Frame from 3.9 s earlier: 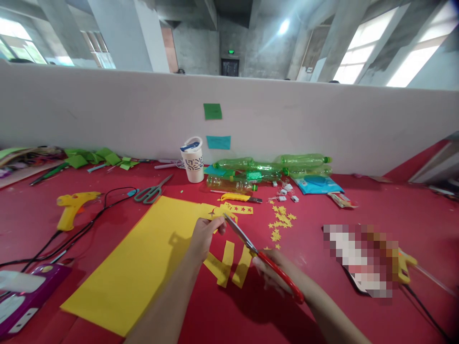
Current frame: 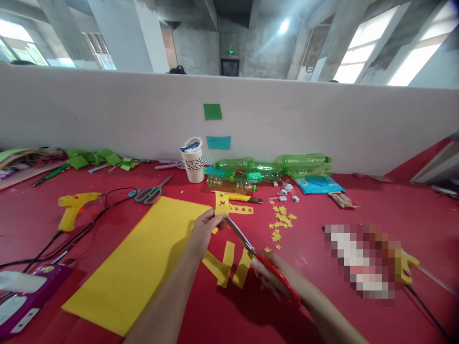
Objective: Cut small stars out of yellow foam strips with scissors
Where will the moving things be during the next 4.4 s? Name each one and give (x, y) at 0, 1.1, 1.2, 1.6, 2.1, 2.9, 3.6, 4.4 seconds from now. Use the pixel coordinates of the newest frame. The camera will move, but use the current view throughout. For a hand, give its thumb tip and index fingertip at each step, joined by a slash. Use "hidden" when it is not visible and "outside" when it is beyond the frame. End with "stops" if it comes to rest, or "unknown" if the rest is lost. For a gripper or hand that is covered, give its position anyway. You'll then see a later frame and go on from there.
left hand: (221, 217)/(223, 222) (222, 216)/(222, 225) (221, 216)/(221, 225) (222, 217)/(223, 225) (221, 217)/(223, 227) (224, 220)/(227, 232) (224, 220)/(227, 230) (220, 216)/(221, 224)

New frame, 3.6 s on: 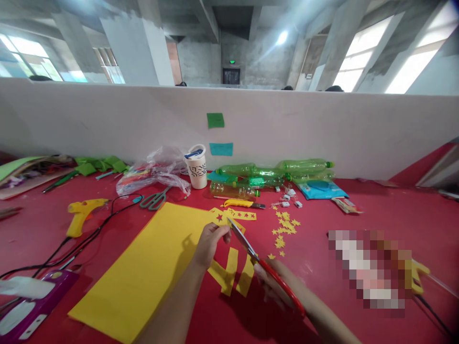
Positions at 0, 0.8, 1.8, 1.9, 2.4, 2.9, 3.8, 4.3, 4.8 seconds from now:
yellow foam strip with star cutouts: (223, 219) (224, 215) (230, 214) (231, 214) (233, 217) stops

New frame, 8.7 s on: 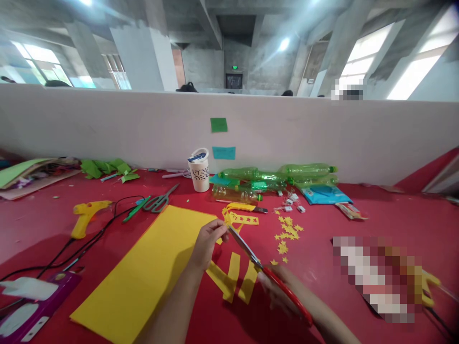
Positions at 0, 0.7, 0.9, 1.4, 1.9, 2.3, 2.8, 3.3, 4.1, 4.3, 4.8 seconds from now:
red-handled scissors: (265, 269) (266, 270) (265, 270) (265, 269) (265, 270) (266, 270) (265, 270) (264, 269) (268, 264) (277, 251) (280, 247)
yellow foam strip with star cutouts: (229, 218) (228, 220) (229, 220) (234, 226) (238, 226) (238, 226) (239, 225) (239, 226) (232, 233) (231, 268) (247, 273)
small yellow foam star: hidden hidden hidden hidden hidden hidden hidden hidden hidden (249, 240) (266, 254)
left hand: (226, 227)/(229, 232) (225, 228)/(226, 234) (224, 228)/(226, 234) (227, 230)/(229, 237) (228, 229)/(230, 239) (230, 230)/(231, 240) (230, 229)/(230, 240) (231, 227)/(234, 236) (229, 226)/(229, 236) (249, 239)/(248, 249) (263, 256)/(262, 263)
right hand: (258, 276)/(271, 290) (259, 280)/(271, 292) (259, 280)/(272, 292) (258, 282)/(271, 291) (259, 280)/(272, 293) (259, 280)/(270, 291) (259, 271)/(269, 290) (254, 275)/(266, 288) (255, 268)/(267, 283) (263, 257)/(273, 267) (271, 255)/(272, 259)

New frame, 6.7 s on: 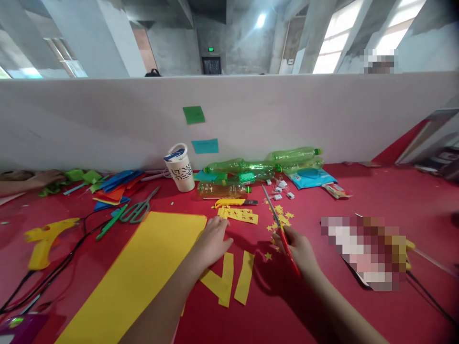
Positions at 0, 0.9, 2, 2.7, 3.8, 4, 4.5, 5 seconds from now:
red-handled scissors: (282, 233) (266, 253) (273, 250) (269, 270) stops
plain yellow foam strip: (245, 277) (244, 275) (249, 270) (223, 249) stops
left hand: (233, 240)/(233, 228) (253, 260)/(258, 256) (256, 260)/(258, 264) (225, 238)/(227, 246) (225, 238)/(227, 245) (225, 238)/(227, 246) (225, 238)/(227, 247) (222, 236)/(223, 245)
right hand: (274, 235)/(279, 242) (258, 257)/(269, 262) (265, 256)/(275, 264) (263, 284)/(276, 292) (263, 282)/(277, 294) (263, 283)/(277, 294) (262, 281)/(277, 294) (263, 283)/(273, 292)

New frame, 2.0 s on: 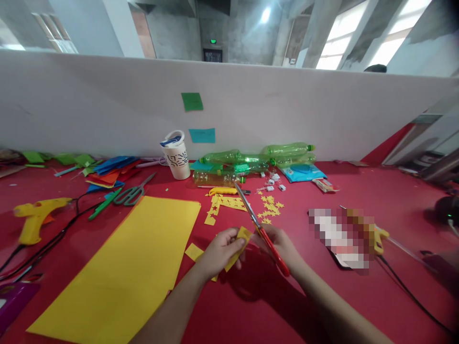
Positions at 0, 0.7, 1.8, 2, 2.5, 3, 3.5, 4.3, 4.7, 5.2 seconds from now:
red-handled scissors: (262, 231) (257, 248) (256, 248) (255, 248) (255, 248) (255, 247) (254, 247) (250, 251) stops
plain yellow foam strip: (238, 247) (216, 229) (215, 230) (216, 230) (214, 231) (214, 232) (224, 233) (225, 235) (225, 235) (209, 233)
left hand: (245, 239)/(247, 243) (217, 219)/(218, 227) (217, 218)/(219, 225) (217, 219)/(219, 226) (217, 218)/(218, 227) (214, 217)/(214, 226) (217, 220)/(217, 233) (216, 219)/(216, 233) (216, 219)/(215, 233) (212, 215)/(214, 219)
right hand: (253, 236)/(262, 244) (250, 259)/(261, 267) (250, 257)/(262, 269) (250, 258)/(262, 269) (250, 257)/(262, 269) (250, 258)/(259, 267) (250, 255)/(259, 266) (243, 256)/(255, 272) (242, 255)/(253, 271) (241, 258)/(256, 266)

